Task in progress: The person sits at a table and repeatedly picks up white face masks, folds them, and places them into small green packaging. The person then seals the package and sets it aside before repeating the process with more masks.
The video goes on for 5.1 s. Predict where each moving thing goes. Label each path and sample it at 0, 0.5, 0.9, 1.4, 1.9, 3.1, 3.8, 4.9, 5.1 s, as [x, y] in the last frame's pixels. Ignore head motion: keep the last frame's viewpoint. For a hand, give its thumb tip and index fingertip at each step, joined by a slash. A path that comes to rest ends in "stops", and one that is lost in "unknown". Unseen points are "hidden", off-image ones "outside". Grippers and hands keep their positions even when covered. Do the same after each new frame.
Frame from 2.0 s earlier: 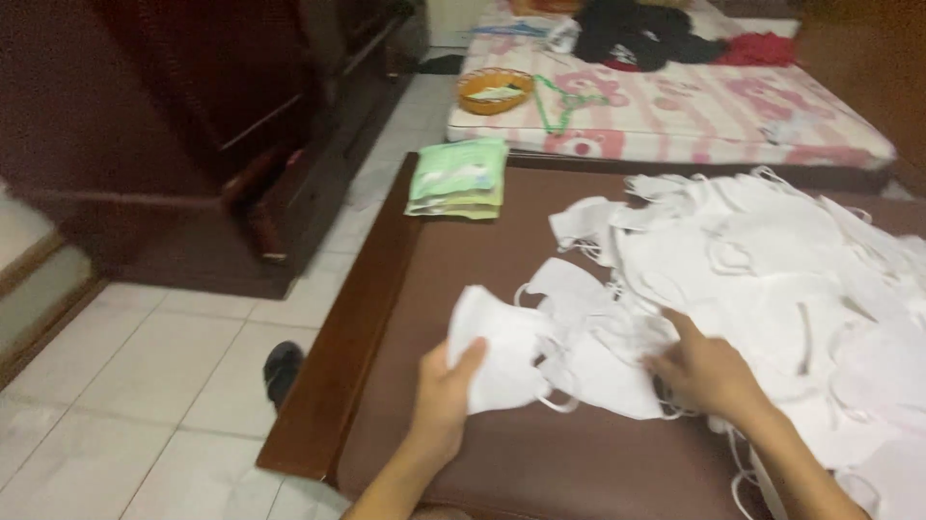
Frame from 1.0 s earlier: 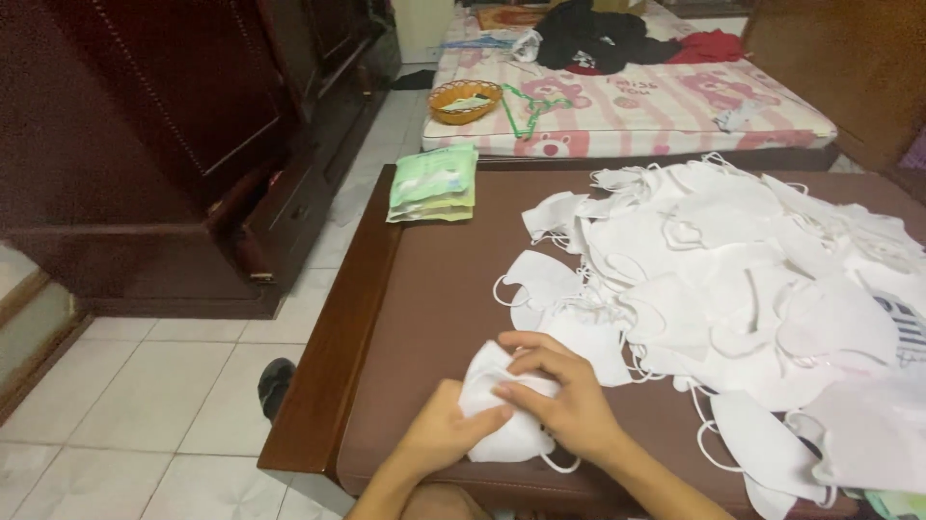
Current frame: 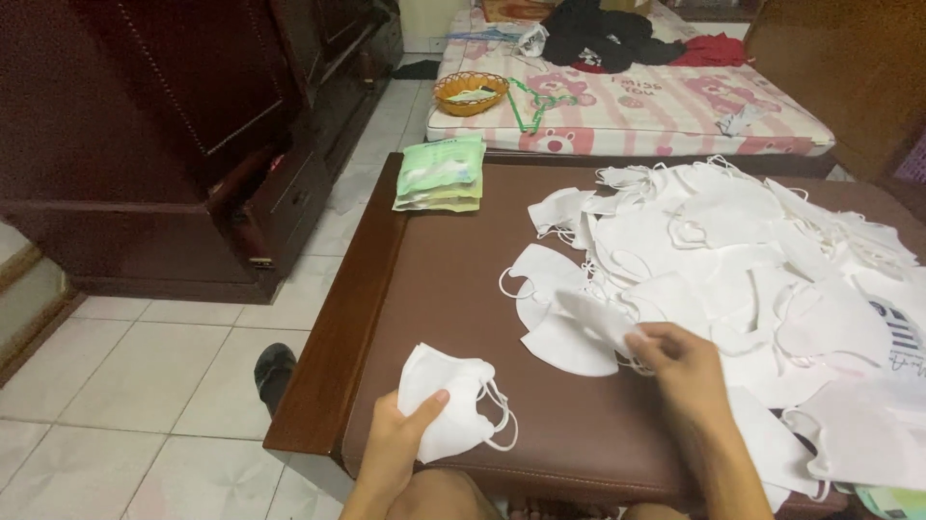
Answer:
stack of white face masks: [447, 403] [477, 413] [471, 423] [449, 395] [464, 378] [469, 385] [480, 372] [477, 390] [482, 390]
white face mask: [598, 321] [498, 425] [474, 416] hidden hidden hidden hidden hidden hidden
white face mask: [567, 348] [567, 348] [567, 348] [565, 339] [498, 376] [496, 385] hidden hidden hidden
white face mask: hidden hidden hidden hidden [678, 310] [678, 310] [666, 312] [476, 376] [482, 380]
left hand: [447, 394]/[458, 395] [468, 381]/[479, 402] [472, 411]/[481, 402] [437, 388]/[448, 382] [450, 360]/[472, 358] [480, 387]/[484, 378] [472, 372]/[478, 357] [475, 378]/[479, 367] [478, 384]/[479, 370]
right hand: [633, 339]/[632, 334] [488, 397]/[495, 391] [465, 382]/[486, 374] [586, 384]/[578, 355] [478, 413]/[465, 391] [483, 386]/[475, 347] [667, 325]/[710, 319] [477, 361]/[486, 331] [496, 360]/[500, 338]

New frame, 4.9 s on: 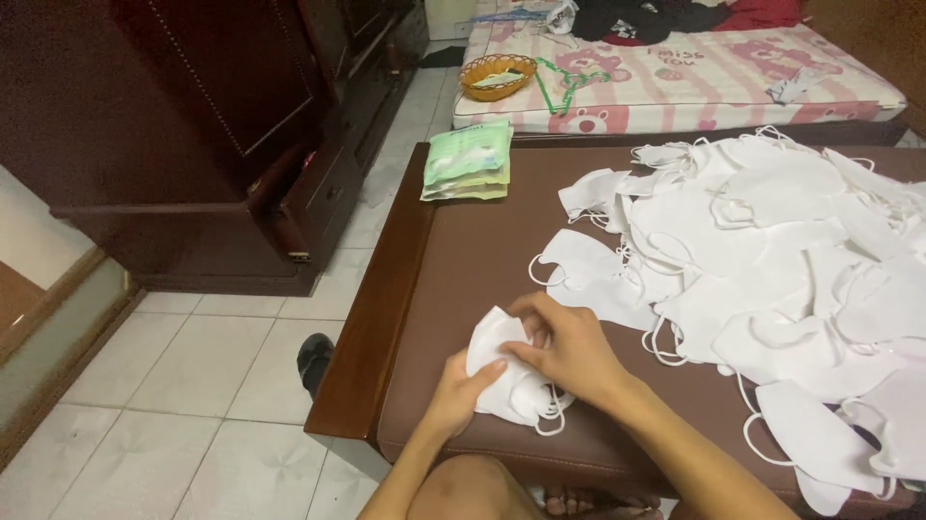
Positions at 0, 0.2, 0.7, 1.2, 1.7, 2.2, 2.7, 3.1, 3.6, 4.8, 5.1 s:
stack of white face masks: [506, 376] [511, 375] [521, 384] [510, 372] [516, 377] [515, 372] [496, 351] [489, 355] [494, 361] [505, 371] [505, 371]
white face mask: [503, 361] [510, 365] [528, 374] hidden hidden hidden hidden hidden hidden hidden hidden
white face mask: hidden hidden hidden hidden [783, 282] [794, 261] [538, 357] [492, 351] [498, 358] hidden hidden
white face mask: hidden hidden hidden hidden hidden hidden hidden hidden hidden [710, 258] [727, 190]
left hand: [504, 363]/[509, 353] [508, 369]/[509, 356] [514, 375]/[513, 364] [501, 366]/[503, 355] [506, 369]/[510, 364] [506, 365]/[510, 356] [494, 344]/[493, 342] [480, 336]/[495, 339] [480, 350]/[479, 339] [490, 357]/[495, 348] [490, 358]/[497, 347]
right hand: [505, 346]/[514, 317] [524, 345]/[528, 323] [525, 353]/[526, 327] [702, 276]/[719, 256] [762, 290]/[789, 278] [840, 235]/[854, 245] [538, 336]/[539, 323] [477, 347]/[492, 313] [523, 342]/[521, 326] [683, 275]/[704, 259] [748, 226]/[744, 235]

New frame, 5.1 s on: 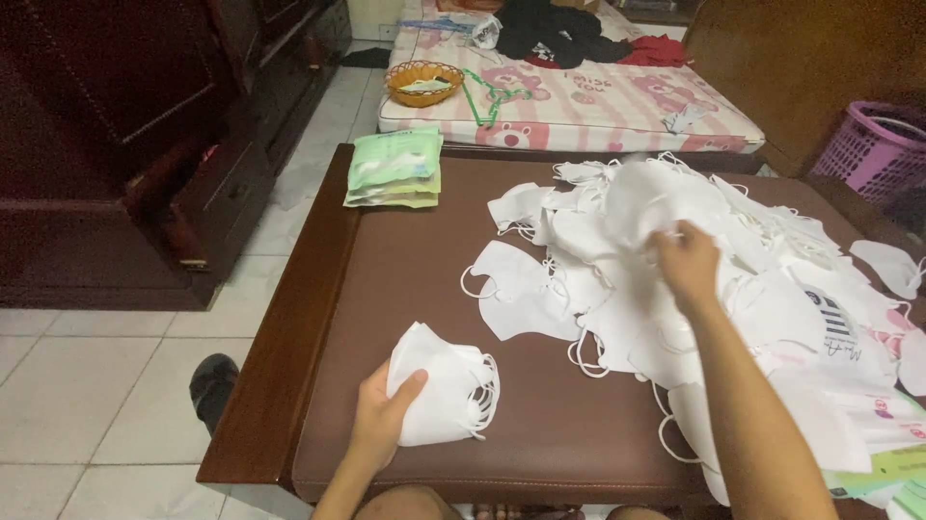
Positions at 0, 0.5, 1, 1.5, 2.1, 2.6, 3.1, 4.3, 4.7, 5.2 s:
white face mask: [644, 205] [679, 217] [679, 217] [679, 217] [679, 217] hidden hidden hidden hidden hidden
white face mask: hidden [621, 291] [674, 266] [677, 273] [682, 264] stops
white face mask: hidden hidden hidden [630, 339] [631, 312] [542, 345] [487, 368] [444, 383] hidden hidden
left hand: [422, 373]/[429, 361] [424, 372]/[429, 360] [424, 373]/[431, 363] [425, 373]/[430, 361] [424, 372]/[430, 363] [428, 371]/[432, 359] [430, 372]/[435, 354] [425, 374]/[426, 350] [405, 371]/[409, 352] [439, 396]/[439, 392]
right hand: [656, 238]/[653, 246] [625, 284]/[621, 277] [697, 235]/[700, 241] [673, 270]/[673, 254] [632, 321]/[632, 319] [568, 349]/[548, 329] [523, 358]/[501, 362] [480, 375]/[480, 340] [490, 401]/[477, 325] [444, 406]/[440, 366]

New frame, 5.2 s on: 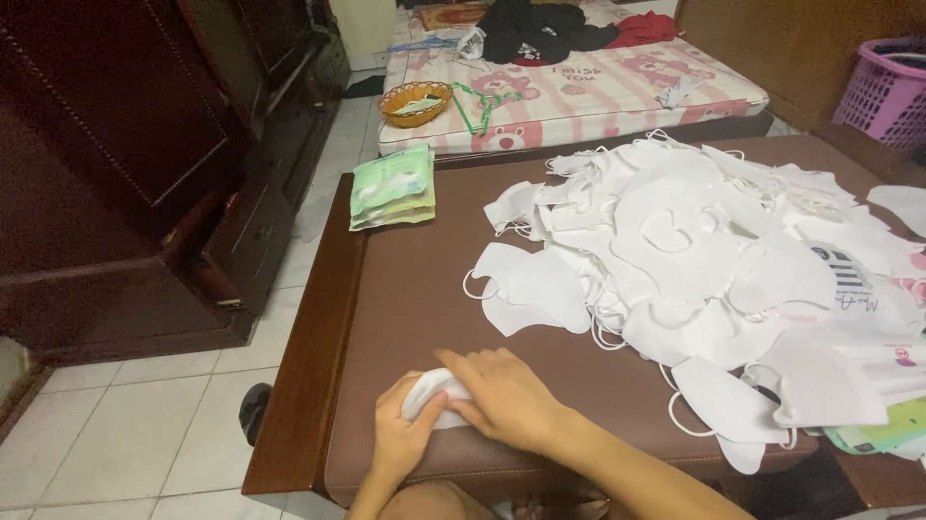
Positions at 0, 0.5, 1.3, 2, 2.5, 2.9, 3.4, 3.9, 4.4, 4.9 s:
stack of white face masks: [438, 396] [434, 385] [443, 391] [444, 389] [436, 387] [442, 388] [441, 388] [442, 389] [445, 384] [427, 377]
white face mask: [680, 332] [680, 332] [658, 315] [636, 235] [492, 390] [600, 235] [637, 227] stops
white face mask: hidden hidden hidden hidden hidden [656, 326] [648, 327] [640, 291] [531, 346] [417, 375]
left hand: [443, 392]/[444, 388] [423, 376]/[425, 386] [429, 380]/[434, 388] [431, 378]/[436, 390] [431, 377]/[428, 395] [429, 381]/[430, 390] [429, 380]/[433, 390] [430, 380]/[432, 392] [431, 376]/[433, 390] [416, 379]/[423, 378]
right hand: [448, 400]/[441, 364] [546, 318]/[558, 300] [641, 291]/[635, 297] [667, 254]/[655, 246] [515, 328]/[515, 330] [627, 226]/[622, 219] [659, 345]/[656, 332] [665, 288]/[661, 228] [573, 355]/[563, 310] [464, 464]/[439, 399]

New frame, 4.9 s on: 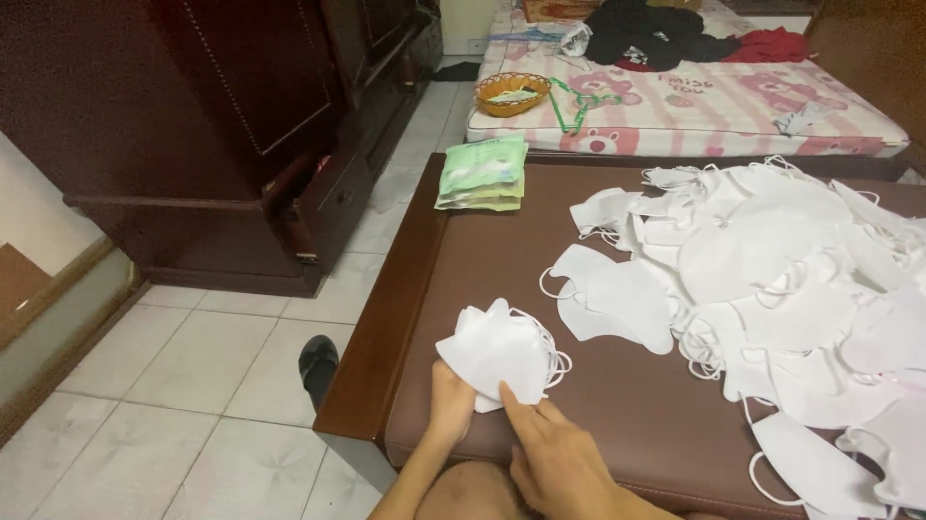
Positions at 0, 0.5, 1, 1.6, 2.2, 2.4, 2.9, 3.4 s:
white face mask: [820, 465] [820, 465] [820, 465] [824, 451] [822, 417] [782, 425] [861, 387] [861, 387]
bunch of white face masks: hidden hidden [742, 338] [742, 338] [742, 338] [742, 338] [717, 334] [757, 315]
left hand: [484, 360]/[491, 361] [470, 346]/[482, 341] [481, 366]/[483, 338] [487, 359]/[471, 342] [493, 358]/[483, 345] stops
right hand: [520, 452]/[508, 383] [483, 448]/[501, 374] [473, 430]/[491, 373] [784, 503]/[779, 440] [839, 404]/[829, 402] [807, 390]/[796, 373] [705, 361]/[727, 352] [797, 306]/[789, 293]

